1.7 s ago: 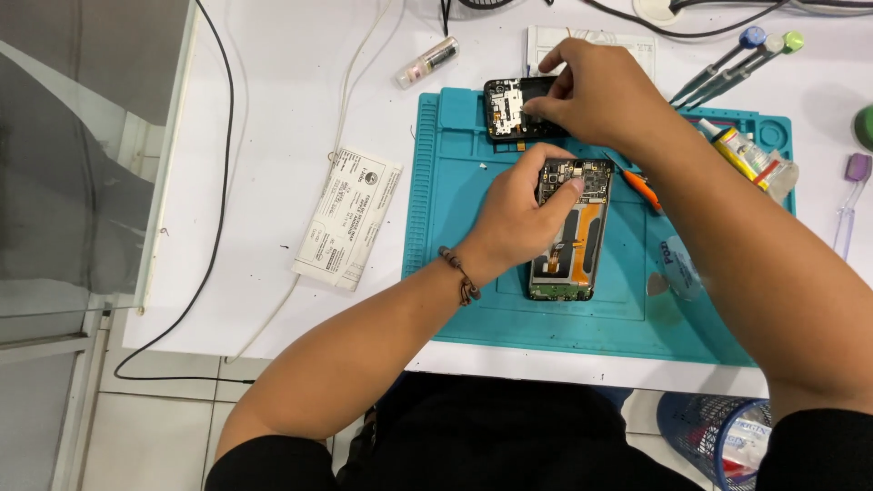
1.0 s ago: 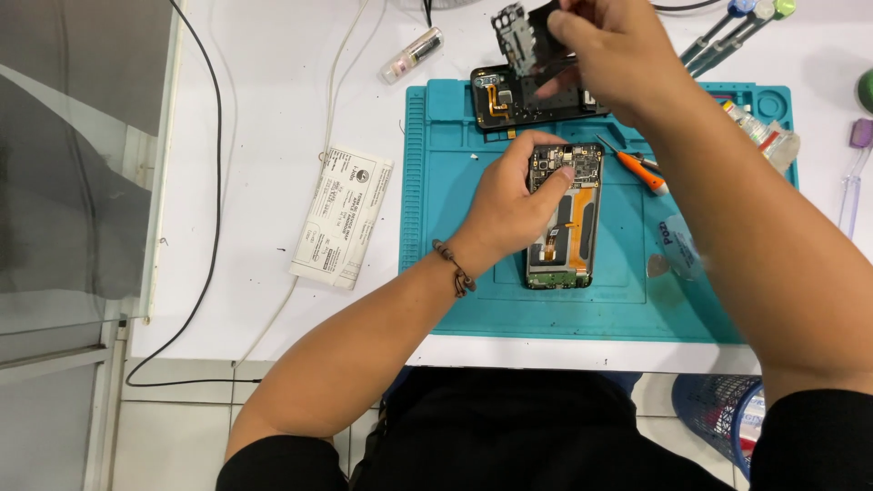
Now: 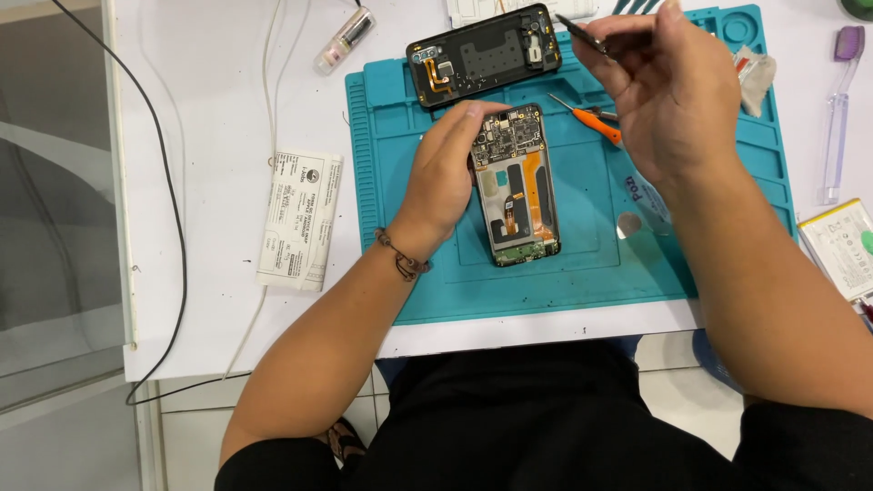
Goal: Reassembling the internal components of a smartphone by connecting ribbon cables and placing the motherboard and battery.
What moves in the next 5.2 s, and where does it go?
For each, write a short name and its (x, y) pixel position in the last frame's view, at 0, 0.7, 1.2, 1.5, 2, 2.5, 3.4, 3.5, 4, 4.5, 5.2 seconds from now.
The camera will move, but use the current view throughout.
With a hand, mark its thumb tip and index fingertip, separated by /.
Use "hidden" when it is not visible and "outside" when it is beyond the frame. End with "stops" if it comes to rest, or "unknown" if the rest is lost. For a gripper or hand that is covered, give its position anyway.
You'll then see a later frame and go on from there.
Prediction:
opened smartphone with exposed circuit board: (514, 185) (520, 186) (528, 197) (536, 192) (518, 162) (493, 131) (499, 122) (499, 121) (500, 122) (505, 135) (521, 141)
black motherboard cover plate: (595, 38) (574, 83) (580, 65) (553, 53) (548, 66) (546, 58) stops
left hand: (475, 106)/(513, 116) (501, 135)/(494, 124) (506, 150)/(511, 120) (519, 159)/(520, 126) (494, 131)/(489, 93) (476, 116)/(461, 92) (472, 136)/(469, 72) (473, 134)/(469, 67) (482, 130)/(468, 69) (486, 128)/(473, 65) (494, 137)/(497, 66)
right hand: (667, 14)/(601, 31) (591, 59)/(600, 29) (597, 47)/(607, 37) (582, 49)/(580, 38) (586, 61)/(581, 43) (491, 155)/(515, 142) (495, 145)/(497, 136) (498, 144)/(496, 137) (493, 144)/(494, 136) (525, 115)/(536, 75) (508, 149)/(527, 95)

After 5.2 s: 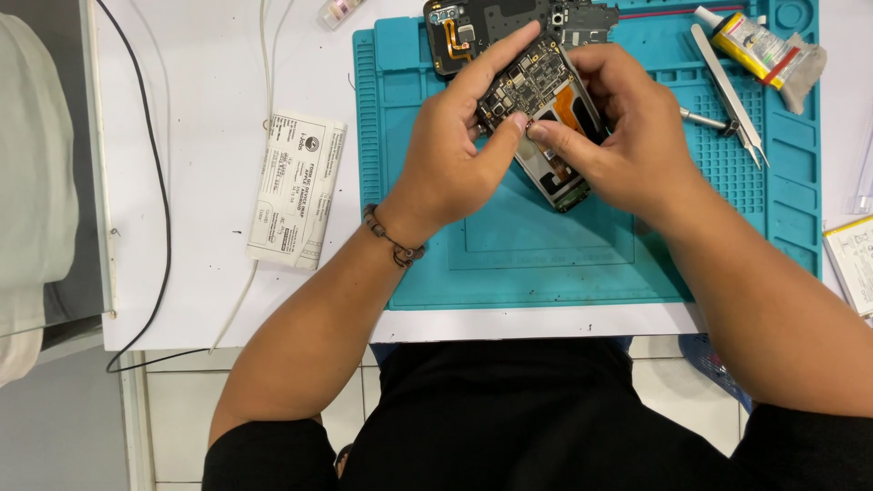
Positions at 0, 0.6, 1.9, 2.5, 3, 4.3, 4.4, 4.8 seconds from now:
opened smartphone with exposed circuit board: (548, 123) (550, 121) (556, 127) (553, 129) (554, 134) stops
left hand: (520, 117)/(532, 33) (515, 117)/(540, 29) (519, 124)/(552, 37) (523, 128)/(554, 41) (525, 135)/(557, 43) (529, 133)/(566, 52) stops
right hand: (531, 131)/(558, 70) (534, 125)/(561, 80) (536, 130)/(546, 107) (540, 130)/(542, 103) (543, 132)/(549, 112) (559, 129)/(544, 107) stops

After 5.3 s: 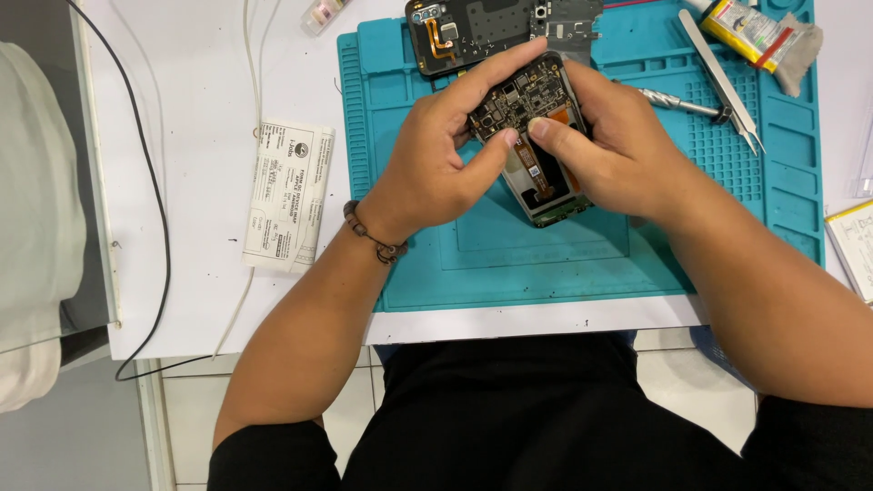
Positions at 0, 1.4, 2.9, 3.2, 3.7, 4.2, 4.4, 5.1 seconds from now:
opened smartphone with exposed circuit board: (537, 136) (518, 102) (523, 110) (523, 113) (526, 115) (524, 122) stops
left hand: (510, 131)/(541, 49) (493, 98)/(485, 22) (504, 105)/(488, 7) (504, 100)/(487, 15) (507, 99)/(486, 14) (511, 110)/(489, 15) (513, 112)/(492, 20) (516, 121)/(499, 20)
right hand: (540, 125)/(533, 112) (508, 123)/(525, 86) (523, 114)/(522, 92) (529, 114)/(523, 92) (535, 111)/(524, 90) (533, 113)/(525, 98) (530, 115)/(528, 103) (542, 122)/(530, 107)

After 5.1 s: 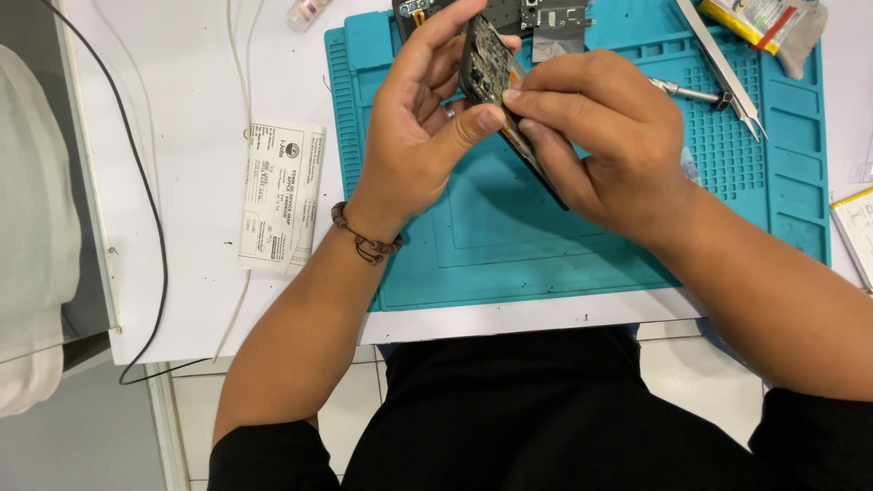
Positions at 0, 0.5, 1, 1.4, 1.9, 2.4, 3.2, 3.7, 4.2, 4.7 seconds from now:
opened smartphone with exposed circuit board: (510, 116) (512, 104) (508, 94) (519, 124) (525, 135) (519, 140) (511, 138) (509, 135) (510, 150) (510, 155)
left hand: (498, 115)/(477, 9) (460, 84)/outside (505, 106)/outside (512, 122)/(484, 4) (514, 151)/(488, 14) (503, 139)/(500, 30) (491, 100)/(496, 7) (486, 104)/(491, 16) (490, 122)/(506, 56) (491, 98)/(506, 70)
right hand: (526, 115)/(513, 100) (535, 92)/(533, 32) (534, 81)/(534, 57) (516, 101)/(532, 63) (518, 97)/(532, 67) (511, 99)/(524, 61) (521, 99)/(520, 78) (531, 94)/(529, 86) (548, 75)/(540, 67) (548, 81)/(540, 76)

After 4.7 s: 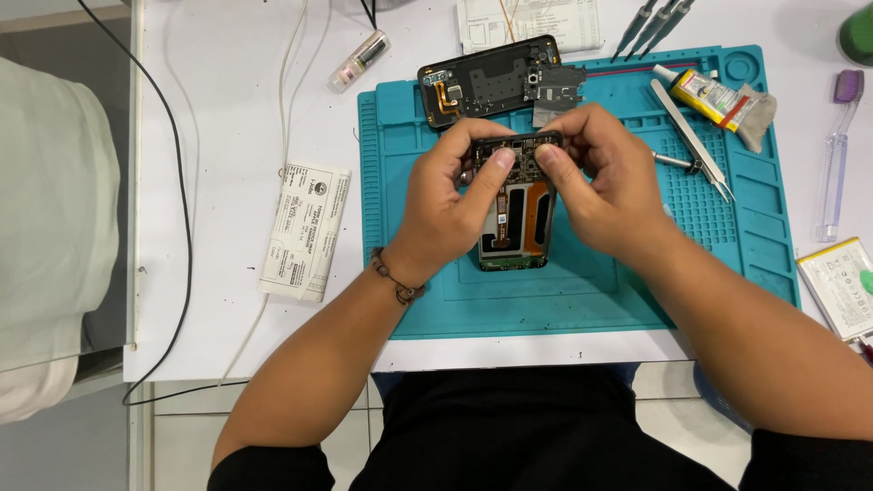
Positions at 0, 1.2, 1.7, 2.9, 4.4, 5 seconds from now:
opened smartphone with exposed circuit board: (517, 202) (531, 202) (518, 188) (501, 220) (516, 222) (523, 221)
black motherboard cover plate: (554, 89) (554, 89) (554, 89) (554, 89) (560, 101) (602, 83)
left hand: (503, 154)/(516, 135) (526, 179)/(518, 126) (498, 158)/(480, 132) (482, 258)/(481, 173) (497, 263)/(499, 190) (502, 262)/(503, 189)
right hand: (549, 145)/(543, 141) (557, 144)/(559, 133) (535, 162)/(533, 115) (521, 258)/(502, 196) (573, 97)/(567, 54) (633, 76)/(628, 52)

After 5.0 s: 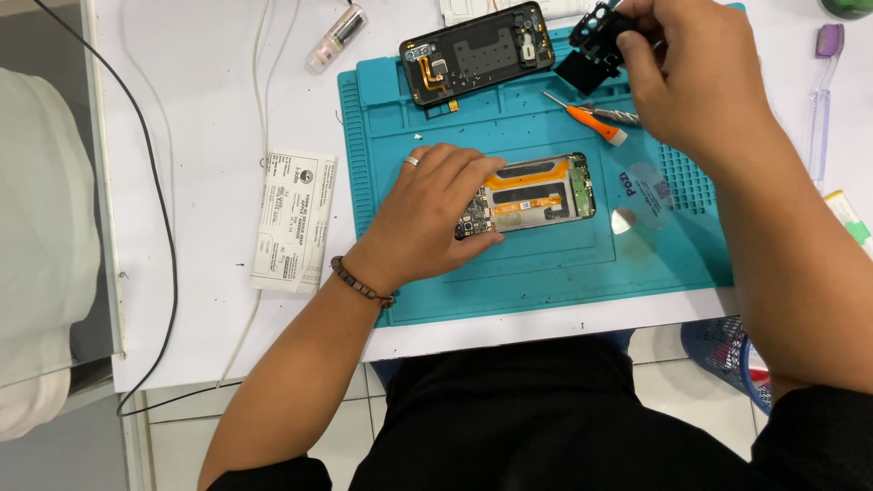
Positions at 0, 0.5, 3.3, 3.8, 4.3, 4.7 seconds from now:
opened smartphone with exposed circuit board: (522, 195) (524, 198) (532, 189) stops
black motherboard cover plate: (595, 46) (562, 41) (593, 43) stops
left hand: (503, 238)/(500, 162) (503, 239)/(501, 165) (534, 193)/(515, 145) (536, 191)/(523, 144) (530, 194)/(520, 146) (526, 195)/(515, 149)
right hand: (627, 36)/(621, 11) (584, 55)/(590, 16) unknown

